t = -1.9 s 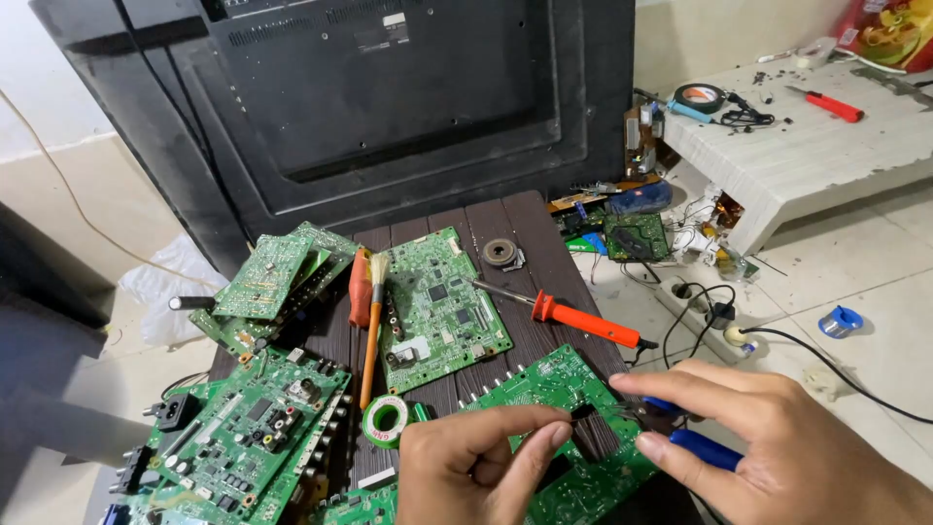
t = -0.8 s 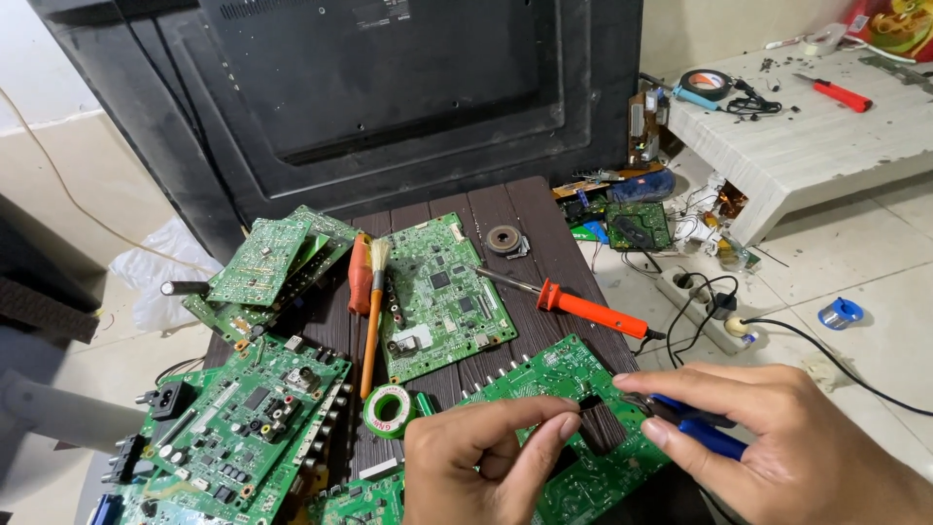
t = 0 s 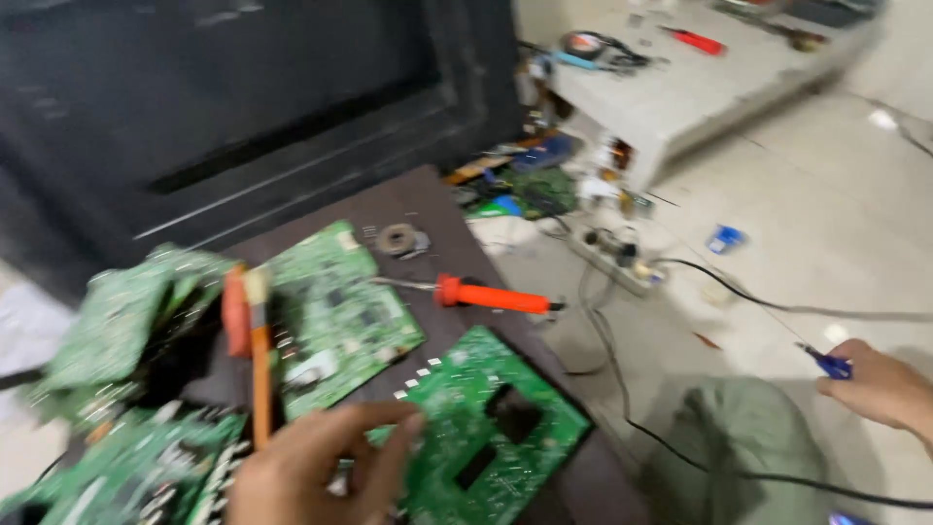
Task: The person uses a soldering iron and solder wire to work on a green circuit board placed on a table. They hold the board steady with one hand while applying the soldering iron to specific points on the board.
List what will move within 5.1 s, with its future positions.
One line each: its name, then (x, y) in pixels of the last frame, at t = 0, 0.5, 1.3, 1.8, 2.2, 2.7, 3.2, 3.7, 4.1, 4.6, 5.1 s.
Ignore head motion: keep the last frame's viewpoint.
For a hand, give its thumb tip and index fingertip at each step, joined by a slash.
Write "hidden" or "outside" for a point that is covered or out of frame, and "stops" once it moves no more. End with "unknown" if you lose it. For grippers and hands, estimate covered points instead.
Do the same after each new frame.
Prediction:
orange soldering iron: (474, 295) (474, 295) (474, 295) (471, 290) (581, 257) (637, 253) (602, 283) (597, 291) (596, 297) (605, 330) (596, 331)
blue-handled cutting pliers: (827, 362) (818, 402) hidden hidden hidden hidden hidden hidden hidden hidden hidden
left hand: (414, 422)/(418, 420) (383, 397)/(384, 400) (371, 409)/(363, 414) (386, 417)/(377, 426) (393, 415)/(388, 420) (422, 364)/(418, 363) (427, 373)/(430, 371) (434, 378)/(429, 380) (436, 384)/(432, 373) (430, 376)/(422, 387) (428, 378)/(420, 394)
right hand: (817, 384)/(831, 359) (804, 387)/(824, 383) (619, 296)/(607, 290) (463, 306)/(474, 301) (608, 282)/(560, 246) (668, 238)/(628, 244) (607, 260)/(590, 281) (602, 269)/(588, 288) (600, 275)/(588, 292) (619, 342)/(600, 341) (609, 340)/(591, 347)

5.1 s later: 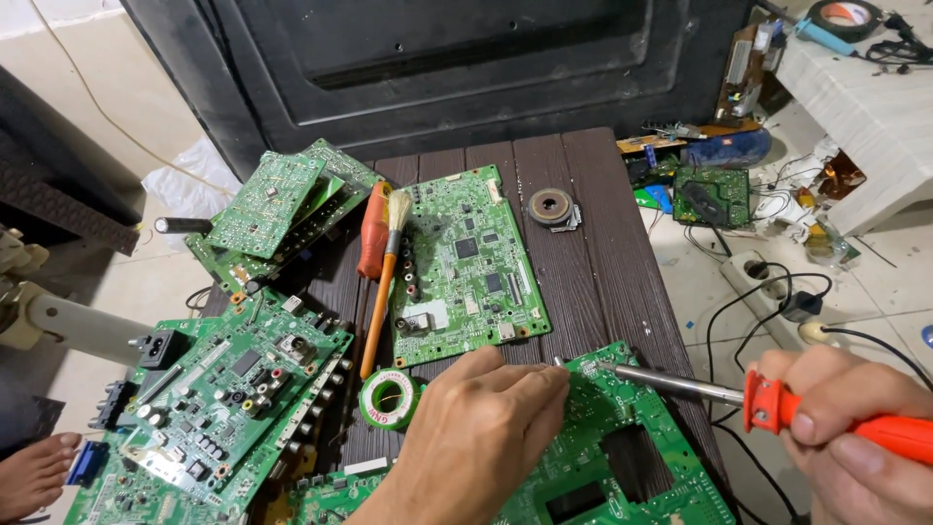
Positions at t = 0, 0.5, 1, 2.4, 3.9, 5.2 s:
right hand: (845, 444)/(805, 438) (831, 432)/(799, 431) (838, 430)/(801, 425) (838, 425)/(803, 424) (826, 421)/(802, 427) (832, 428)/(801, 426)

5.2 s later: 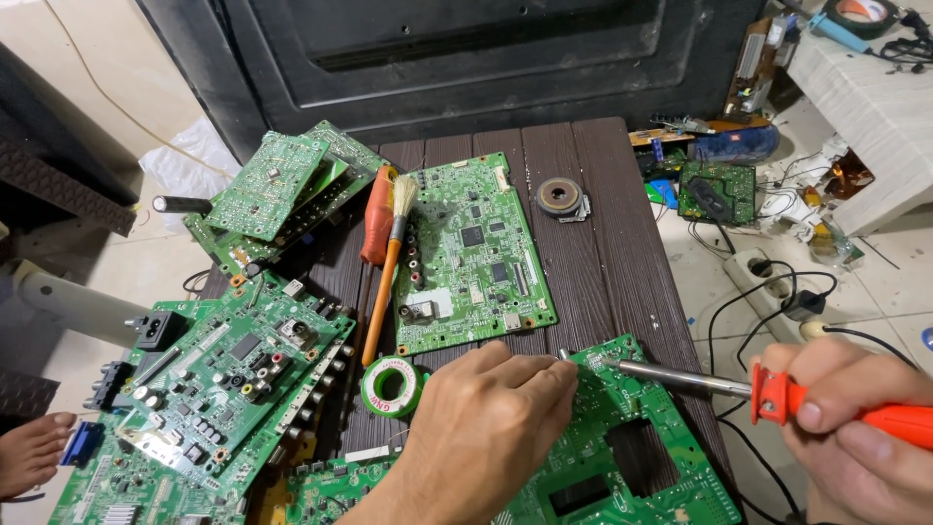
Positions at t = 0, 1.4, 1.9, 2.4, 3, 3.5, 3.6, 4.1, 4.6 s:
orange soldering iron: (809, 404) (827, 406) (826, 399) (833, 395) (836, 378) (844, 389) (844, 390) (862, 402) (836, 415)
left hand: (574, 376)/(559, 384) (572, 379)/(559, 381) (572, 381)/(564, 371) (576, 381)/(572, 370) (579, 378)/(574, 357) (574, 376)/(572, 370) (567, 385)/(580, 374) (523, 407)/(542, 386) (503, 473)/(518, 397)
right hand: (844, 429)/(812, 426) (865, 435)/(840, 432) (868, 425)/(835, 422) (863, 416)/(828, 418) (885, 395)/(833, 393) (894, 408)/(850, 406) (896, 407)/(848, 404) (913, 419)/(865, 419) (890, 437)/(843, 427)

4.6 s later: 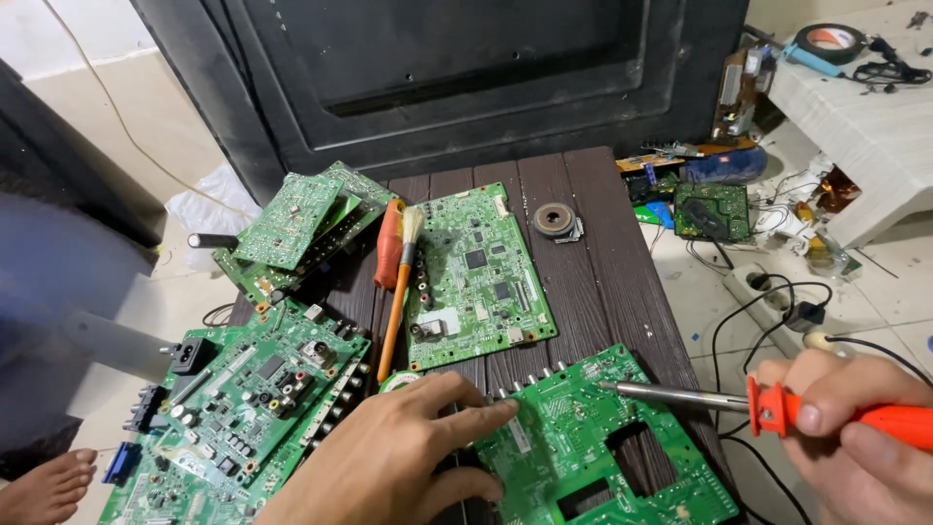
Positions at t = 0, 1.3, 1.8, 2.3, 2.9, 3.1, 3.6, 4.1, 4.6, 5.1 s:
orange soldering iron: (808, 414) (669, 371) (656, 396) (628, 402) (612, 411) (616, 412) (620, 411) (619, 414) (610, 444) (627, 422)
left hand: (506, 481)/(519, 410) (471, 461)/(453, 460) (469, 458)/(430, 468) (462, 453)/(427, 477) (458, 447)/(424, 478) (456, 449)/(424, 476) stops
right hand: (854, 431)/(815, 425) (701, 373)/(673, 375) (693, 403)/(656, 403) (652, 406)/(624, 408) (635, 411)/(613, 420) (640, 415)/(617, 420) (648, 411)/(622, 417) (645, 419)/(622, 423) (630, 458)/(614, 463) (657, 434)/(632, 433)

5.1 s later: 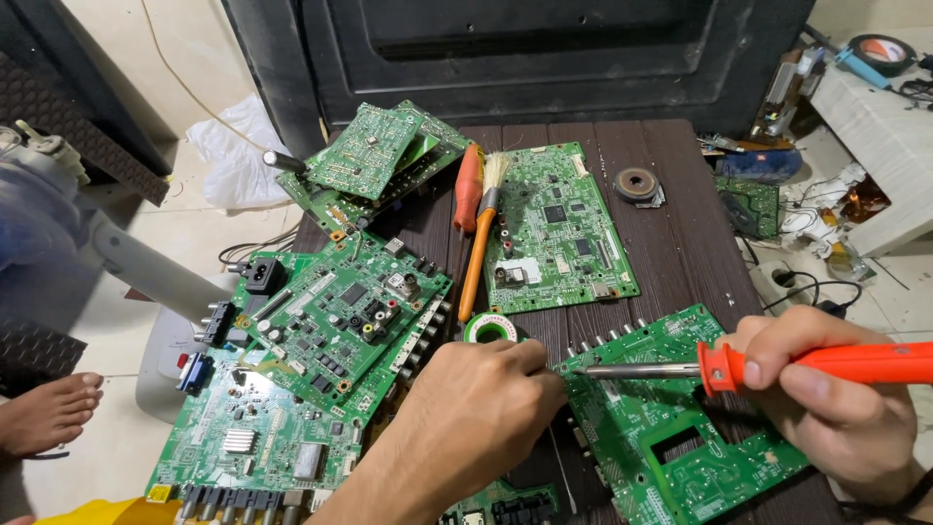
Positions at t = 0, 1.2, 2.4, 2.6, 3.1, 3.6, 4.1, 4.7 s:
orange soldering iron: (758, 367) (851, 314) outside outside (790, 379) (762, 387) stops
green solder wire spool: (491, 332) (491, 332) (489, 343) (445, 361) (546, 373) (547, 384) stops
left hand: (547, 388)/(521, 408) (563, 482)/(542, 397) (510, 378)/(517, 319) (502, 404)/(497, 299) (533, 399)/(556, 338) (553, 411)/(545, 357) stops
right hand: (799, 378)/(759, 380) (884, 320)/(860, 326) outside outside (813, 385)/(778, 392) (794, 396)/(754, 396) (784, 398)/(746, 396) (791, 395)/(747, 397)

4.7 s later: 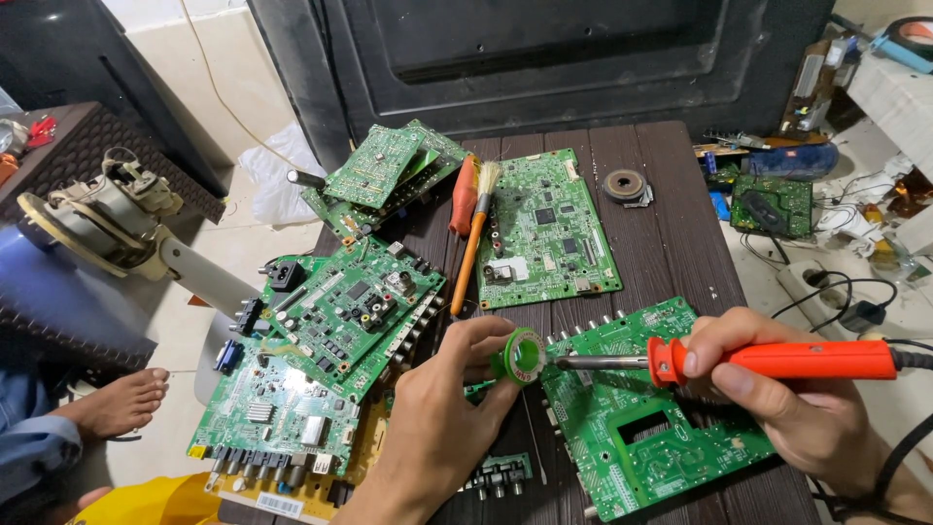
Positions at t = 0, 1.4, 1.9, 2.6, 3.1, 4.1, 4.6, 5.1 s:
orange soldering iron: (707, 362) (708, 361) (756, 340) (755, 342) (768, 335) (761, 341) (743, 343) (710, 352)
green solder wire spool: (520, 356) (518, 356) (443, 326) hidden hidden hidden hidden hidden
left hand: (527, 382)/(508, 333) (522, 382)/(504, 335) (461, 350)/(440, 305) (518, 353)/(533, 326) (525, 353)/(521, 343) (522, 365)/(525, 352) (522, 375)/(521, 362) (531, 382)/(520, 372)
right hand: (729, 367)/(695, 371) (725, 367)/(697, 370) (788, 348)/(747, 345) (787, 353)/(748, 347) (808, 349)/(768, 339) (796, 351)/(755, 340) (778, 354)/(740, 347) (740, 361)/(702, 357)

